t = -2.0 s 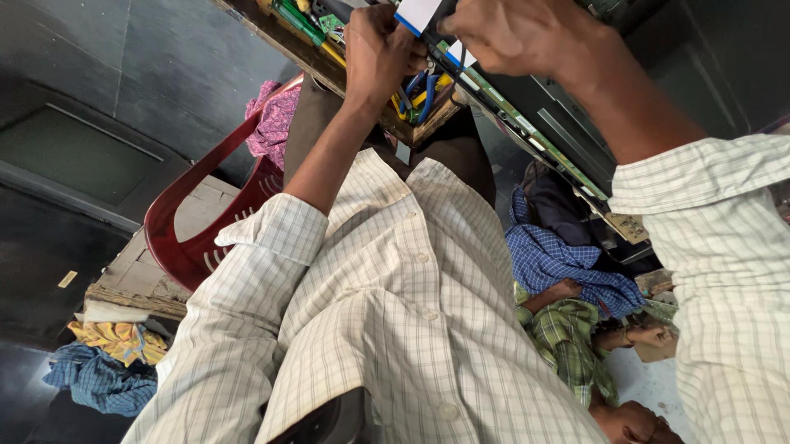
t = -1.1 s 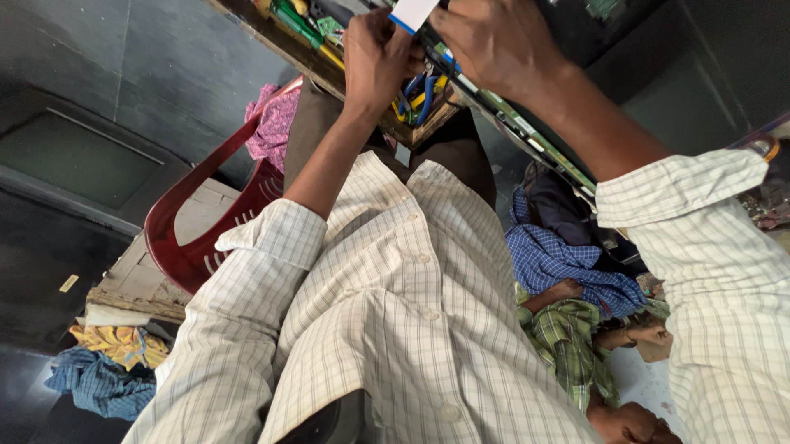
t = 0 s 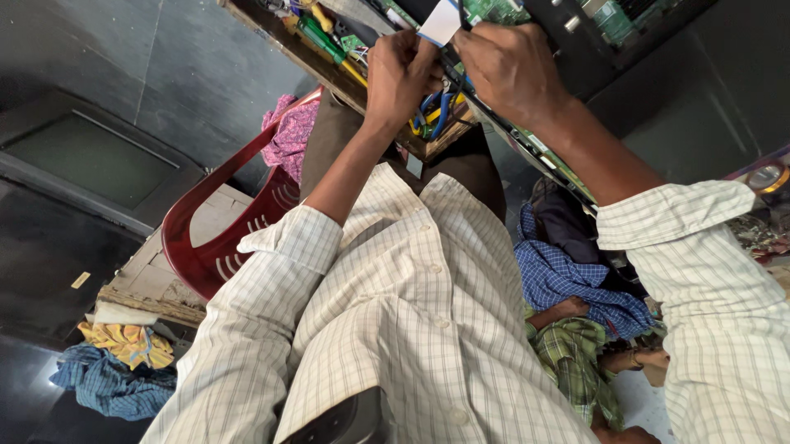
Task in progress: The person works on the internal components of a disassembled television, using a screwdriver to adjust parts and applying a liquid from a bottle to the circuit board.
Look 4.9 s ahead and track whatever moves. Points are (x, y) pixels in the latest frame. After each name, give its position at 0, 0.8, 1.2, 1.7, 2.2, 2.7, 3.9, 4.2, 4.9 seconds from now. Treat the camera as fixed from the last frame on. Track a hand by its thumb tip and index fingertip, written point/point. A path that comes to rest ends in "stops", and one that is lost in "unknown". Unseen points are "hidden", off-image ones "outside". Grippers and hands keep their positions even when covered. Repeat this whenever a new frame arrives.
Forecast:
left hand: (433, 35)/(431, 60) (438, 39)/(432, 63) (436, 43)/(428, 58) (441, 40)/(428, 59) (442, 45)/(429, 64) (447, 49)/(431, 62) (439, 47)/(431, 68) (438, 49)/(431, 69) (443, 54)/(431, 67)
right hand: (455, 49)/(460, 42) (461, 45)/(451, 25) (456, 45)/(449, 27) (454, 45)/(456, 42) (464, 43)/(458, 42) (469, 48)/(463, 45) (459, 44)/(453, 36) (452, 44)/(455, 39) (461, 49)/(458, 47)

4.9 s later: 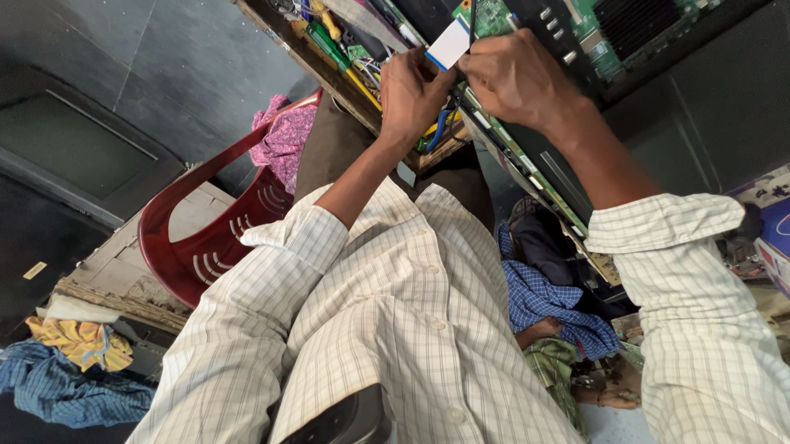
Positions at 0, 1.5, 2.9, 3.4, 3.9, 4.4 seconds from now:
left hand: (451, 70)/(437, 82) (452, 67)/(440, 81) (440, 50)/(435, 69) (441, 47)/(438, 72) (440, 51)/(438, 75) (444, 56)/(437, 76)
right hand: (469, 68)/(466, 65) (474, 68)/(463, 59) (462, 59)/(460, 44) (457, 56)/(454, 42) (467, 62)/(463, 58) (470, 69)/(465, 62)

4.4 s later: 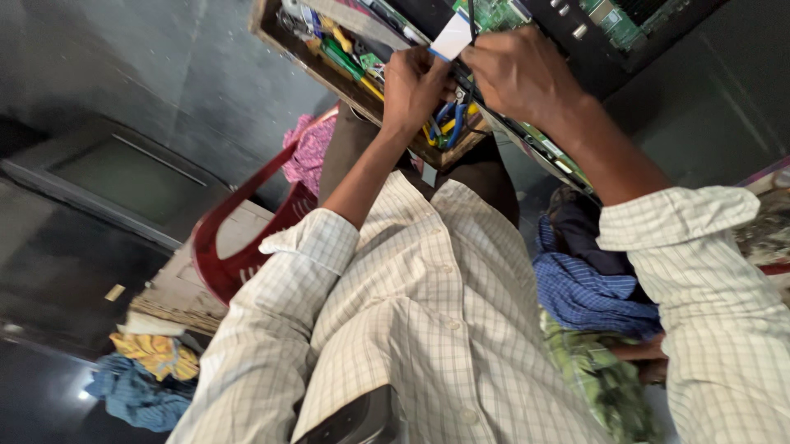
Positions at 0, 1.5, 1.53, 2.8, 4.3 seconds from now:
white ribbon cable with blue ends: (452, 36) (492, 91) (491, 91) (490, 91) (499, 81)
left hand: (448, 51)/(445, 72) (466, 95)/(474, 92) (467, 96)/(473, 93) (470, 92)/(473, 88) (461, 84)/(491, 71)
right hand: (475, 61)/(469, 54) (486, 117)/(487, 100) (485, 119)/(486, 101) (484, 117)/(486, 109) (511, 119)/(511, 117)

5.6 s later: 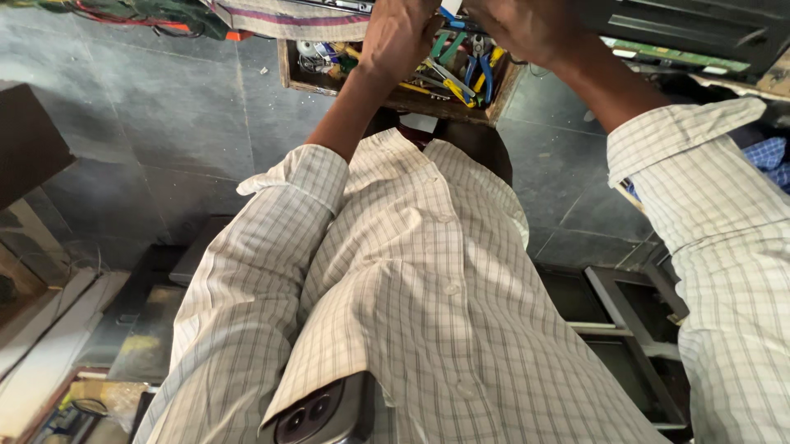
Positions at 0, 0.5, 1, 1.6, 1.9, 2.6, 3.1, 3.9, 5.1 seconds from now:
white ribbon cable with blue ends: (452, 9) (414, 13) (407, 16) (411, 16) (415, 14) stops
left hand: (438, 14)/outside (405, 19)/(396, 5) (402, 23)/(392, 12) (397, 31)/(388, 14) (395, 33)/(387, 9) (400, 31)/(380, 7) (399, 21)/(391, 16) (402, 28)/(389, 11) (398, 28)/(386, 12)

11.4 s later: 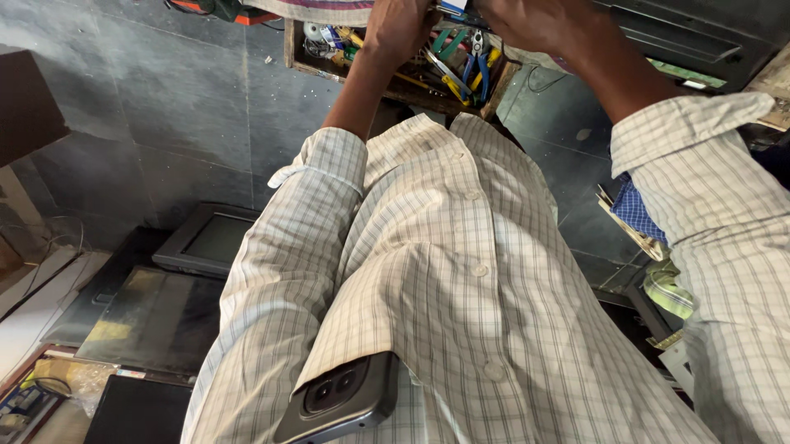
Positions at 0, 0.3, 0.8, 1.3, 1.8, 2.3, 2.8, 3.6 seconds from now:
white ribbon cable with blue ends: (453, 5) outside stops
left hand: (437, 14)/(430, 2) (428, 13)/outside outside outside outside outside (526, 7)/outside outside
right hand: (485, 7)/outside (499, 25)/(502, 21) (515, 55)/(512, 48) (503, 96)/(503, 88) (535, 85)/(534, 68) (549, 90)/(547, 79) (615, 62)/(616, 53) (561, 34)/(556, 23)

